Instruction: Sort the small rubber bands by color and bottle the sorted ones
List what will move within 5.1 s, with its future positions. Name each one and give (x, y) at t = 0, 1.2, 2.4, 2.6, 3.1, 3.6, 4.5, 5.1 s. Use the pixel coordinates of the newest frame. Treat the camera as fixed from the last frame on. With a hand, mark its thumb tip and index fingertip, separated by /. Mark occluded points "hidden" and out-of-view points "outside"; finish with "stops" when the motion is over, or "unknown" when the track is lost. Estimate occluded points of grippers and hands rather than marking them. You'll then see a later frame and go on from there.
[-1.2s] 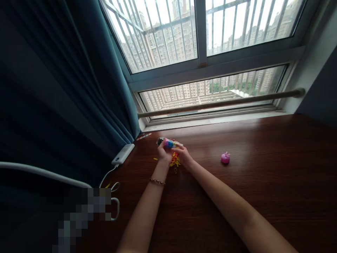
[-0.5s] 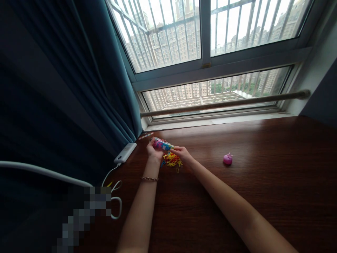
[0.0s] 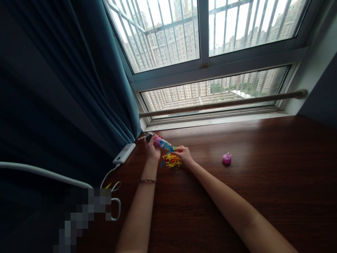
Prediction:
clear plastic bottle: (159, 142) (161, 143) (163, 145) (165, 144) (166, 141) (163, 142) (167, 144) (164, 144)

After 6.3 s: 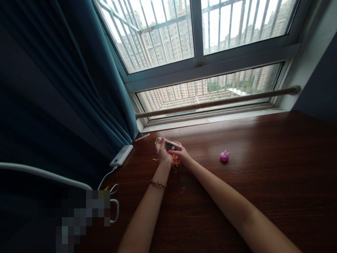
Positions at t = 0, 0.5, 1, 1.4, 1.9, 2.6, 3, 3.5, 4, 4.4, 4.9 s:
clear plastic bottle: (168, 145) (162, 143) (164, 142) (163, 142) (162, 141) (202, 148) (206, 151) (206, 150) (213, 157) (178, 138) (165, 138)
pink bottle cap: (224, 157) (224, 157) (224, 157) (224, 157) (224, 157) (217, 146) (217, 147) (219, 148) (224, 155) (177, 128) (163, 131)
left hand: (163, 139)/(163, 140) (154, 136)/(154, 136) (166, 137)/(157, 133) (166, 137)/(159, 132) (159, 135)/(154, 134) (192, 150)/(191, 150) (196, 152)/(196, 153) (200, 155)/(194, 149) (209, 166)/(206, 155) (181, 144)/(176, 139) (170, 142)/(165, 138)
right hand: (170, 152)/(170, 144) (169, 151)/(169, 150) (169, 152)/(171, 151) (169, 153)/(172, 150) (176, 149)/(178, 142) (216, 152)/(212, 143) (216, 152)/(213, 146) (219, 145)/(214, 146) (216, 147)/(218, 154) (217, 139)/(211, 146) (212, 148)/(211, 155)

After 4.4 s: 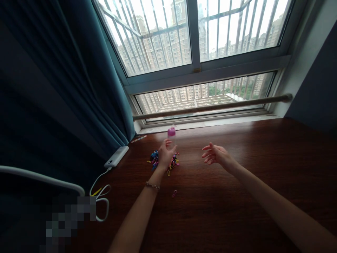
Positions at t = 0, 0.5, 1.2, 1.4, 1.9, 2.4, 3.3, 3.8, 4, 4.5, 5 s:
clear plastic bottle: (171, 141) (160, 141) (177, 142) (177, 142) (184, 143) (209, 138) (221, 137) stops
pink bottle cap: (172, 131) (159, 134) (186, 138) (186, 138) (192, 139) (210, 127) (221, 126) stops
bunch of multicolored rubber bands: (164, 161) (164, 161) (164, 161) (163, 157) (162, 158) (162, 158) (167, 155) (193, 153) stops
left hand: (176, 147)/(171, 141) (166, 145)/(161, 141) (181, 186)/(185, 172) (170, 169)/(173, 161) (183, 147)/(180, 142) (209, 154)/(205, 143) (164, 156)/(159, 151) (196, 150)/(195, 142) (172, 144)/(170, 140) (191, 151)/(190, 146) (160, 143)/(154, 142)
right hand: (210, 143)/(204, 150) (206, 152)/(205, 159) (204, 155)/(203, 161) (204, 156)/(204, 161) (205, 156)/(204, 162) (209, 141)/(212, 136) (220, 139)/(227, 132) (219, 145)/(224, 139) (223, 151)/(224, 146) (220, 157)/(219, 154) (217, 153)/(215, 155)

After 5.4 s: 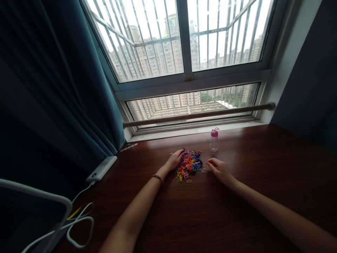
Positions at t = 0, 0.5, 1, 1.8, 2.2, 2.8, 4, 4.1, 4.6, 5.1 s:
left hand: (184, 154)/(185, 150) (169, 172)/(171, 166) (172, 182)/(172, 170) (166, 170)/(162, 160) (176, 171)/(172, 163) (153, 187)/(151, 188) (187, 169)/(190, 164) (185, 171)/(188, 166) (190, 185)/(193, 183) (194, 189)/(192, 190)
right hand: (208, 163)/(207, 165) (214, 172)/(212, 175) (211, 177)/(208, 179) (211, 177)/(208, 178) (193, 184)/(195, 167) (191, 169)/(186, 168) (203, 165)/(199, 159) (209, 167)/(204, 163) (208, 184)/(204, 184) (207, 186)/(204, 188)

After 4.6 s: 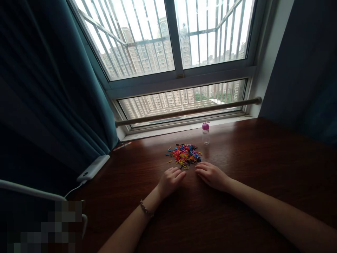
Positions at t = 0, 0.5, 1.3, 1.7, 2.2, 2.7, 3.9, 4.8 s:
small black rubber band: (182, 167) (182, 167) (182, 167) (182, 167) (182, 167) (181, 168) (193, 182) (194, 185)
left hand: (183, 176)/(185, 175) (186, 180)/(184, 181) (186, 180)/(182, 183) (185, 179)/(180, 184) (184, 179)/(179, 184) (182, 171)/(180, 174) (189, 184)/(193, 183) (176, 166)/(176, 167)
right hand: (199, 174)/(196, 175) (199, 176)/(196, 179) (199, 176)/(196, 178) (199, 176)/(196, 178) (199, 176)/(196, 178) (199, 176)/(195, 176) (202, 168)/(199, 160) (205, 160)/(204, 158)

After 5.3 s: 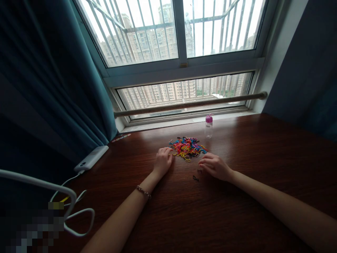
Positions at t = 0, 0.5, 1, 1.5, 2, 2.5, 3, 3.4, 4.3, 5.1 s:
left hand: (173, 154)/(174, 152) (176, 154)/(175, 151) (187, 165)/(188, 166) (189, 168)/(191, 167) (185, 162)/(188, 162) (184, 162)/(186, 162) (181, 160)/(182, 161) (180, 159)/(184, 157) (180, 157)/(181, 156) (188, 164)/(191, 158)
right hand: (202, 167)/(199, 167) (199, 144)/(196, 143) (200, 143)/(197, 145) (201, 138)/(199, 144) (195, 148)/(193, 155) (193, 154)/(191, 159) (194, 149)/(191, 151) (195, 149)/(193, 148) (200, 167)/(196, 168) (193, 156)/(191, 153)

